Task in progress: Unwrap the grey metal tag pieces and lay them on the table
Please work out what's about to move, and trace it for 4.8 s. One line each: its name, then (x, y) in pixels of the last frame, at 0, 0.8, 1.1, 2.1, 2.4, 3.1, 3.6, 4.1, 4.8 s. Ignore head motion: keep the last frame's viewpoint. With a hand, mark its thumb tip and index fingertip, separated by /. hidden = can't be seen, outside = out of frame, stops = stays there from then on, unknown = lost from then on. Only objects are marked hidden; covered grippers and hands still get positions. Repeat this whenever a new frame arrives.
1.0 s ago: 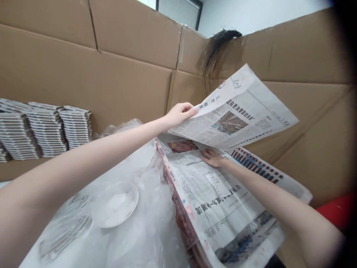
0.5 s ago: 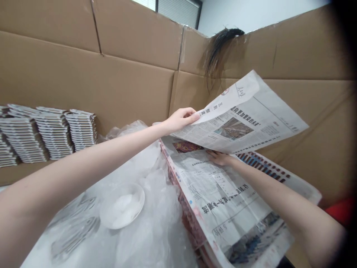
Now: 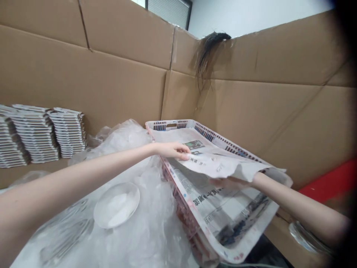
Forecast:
newspaper sheet: (215, 160) (212, 175) (204, 184) stops
bundle of grey metal tags: (66, 238) (66, 238) (66, 238) (40, 252) (25, 260) outside outside outside outside
left hand: (189, 160)/(191, 161) (174, 165)/(180, 160) (96, 176)/(114, 159) outside outside/(11, 257) outside outside outside outside
right hand: (210, 188)/(203, 178) (203, 212)/(196, 179) (192, 189)/(189, 171) outside/(33, 262) outside/(12, 264) (40, 237)/(11, 262) (30, 254)/(7, 263) (36, 244)/(33, 248) outside

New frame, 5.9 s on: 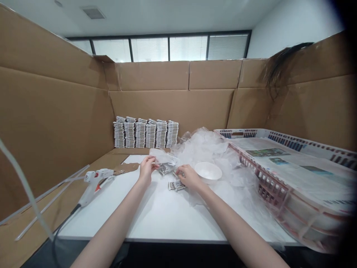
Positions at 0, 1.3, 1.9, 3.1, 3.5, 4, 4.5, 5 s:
bundle of grey metal tags: hidden hidden (170, 173) (170, 166) (176, 169) (178, 170) (178, 200) (175, 203)
clear plastic bag: (162, 164) (175, 168) (174, 163) (205, 161) hidden hidden hidden hidden
left hand: (156, 159)/(155, 158) (178, 170)/(178, 169) (173, 161)/(168, 166) (167, 158)/(168, 159) (175, 162)/(174, 162) (177, 166)/(174, 165) (181, 176)/(180, 176) (178, 171)/(176, 172)
right hand: (181, 176)/(175, 175) (176, 166)/(177, 168) (178, 162)/(180, 168) (187, 156)/(190, 145) (176, 167)/(176, 161) (180, 162)/(183, 165) (176, 174)/(177, 175) (181, 212)/(176, 201)

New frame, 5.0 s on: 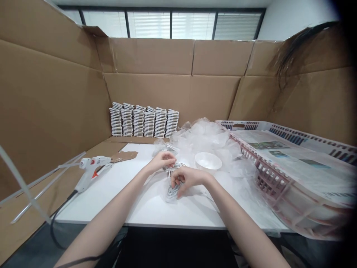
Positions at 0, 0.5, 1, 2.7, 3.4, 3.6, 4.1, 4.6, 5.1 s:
bundle of grey metal tags: (173, 191) (166, 181) (167, 182) (175, 181) stops
bundle of grey metal tags: hidden hidden hidden (165, 155) (166, 159) (175, 155) (178, 157) (177, 167) (177, 167)
left hand: (177, 161)/(175, 162) (174, 158)/(174, 160) (176, 160)/(177, 162) (166, 155)/(166, 151) (167, 149)/(167, 150) (173, 149)/(171, 149) (177, 152)/(176, 150) (174, 151)/(172, 152) (161, 153)/(162, 149)
right hand: (178, 200)/(174, 189) (170, 182)/(173, 183) (174, 188)/(175, 183) (208, 137)/(204, 140) (190, 146)/(187, 144) (185, 147)/(183, 149) (183, 151)/(183, 149) (182, 151)/(183, 154) (211, 138)/(211, 137)

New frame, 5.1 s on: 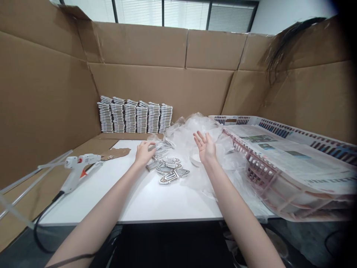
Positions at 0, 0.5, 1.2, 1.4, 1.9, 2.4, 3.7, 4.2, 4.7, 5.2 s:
bundle of grey metal tags: (160, 152) (159, 151) (163, 150) (165, 151) (172, 155) (175, 160) hidden hidden hidden hidden
left hand: (155, 150)/(155, 145) (157, 152)/(156, 152) (161, 139)/(158, 143) (163, 140)/(160, 145) (155, 151)/(154, 147) unknown
right hand: (205, 133)/(204, 132) (192, 137)/(193, 132) (170, 158)/(169, 145) (168, 161)/(165, 149) (175, 151)/(172, 151) (190, 137)/(187, 142) (177, 146)/(177, 150) (176, 147)/(176, 150) (176, 147)/(176, 151) (173, 151)/(175, 154)

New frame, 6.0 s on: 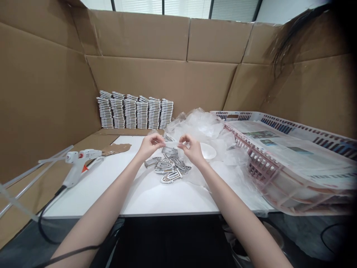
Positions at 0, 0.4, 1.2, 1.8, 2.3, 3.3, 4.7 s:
bundle of grey metal tags: (169, 139) (169, 139) (169, 139) (170, 140) (171, 144) (173, 152) (176, 158)
left hand: (167, 145)/(163, 144) (162, 137)/(161, 137) (163, 148)/(166, 147) (163, 138)/(168, 133) (165, 140)/(169, 140) (171, 148)/(170, 145) (163, 132)/(169, 133)
right hand: (179, 144)/(180, 143) (184, 136)/(184, 139) (213, 128)/(217, 119) (180, 134)/(176, 135) (175, 143)/(175, 144) (177, 147)/(176, 150) (177, 147)/(175, 135)

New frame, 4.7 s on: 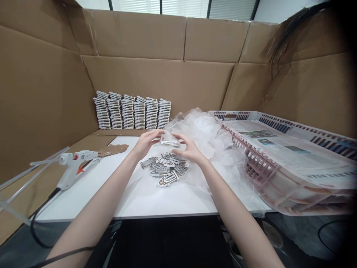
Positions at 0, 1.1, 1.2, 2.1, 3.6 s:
bundle of grey metal tags: (170, 141) (162, 139) (161, 140) (162, 142) (169, 152)
left hand: (159, 133)/(166, 133) (158, 139)/(158, 141) (157, 139)/(156, 141) (160, 136)/(158, 137) (154, 130)/(157, 131)
right hand: (173, 148)/(171, 136) (170, 149)/(171, 149) (170, 149)/(171, 150) (177, 136)/(176, 137) (175, 120)/(178, 127)

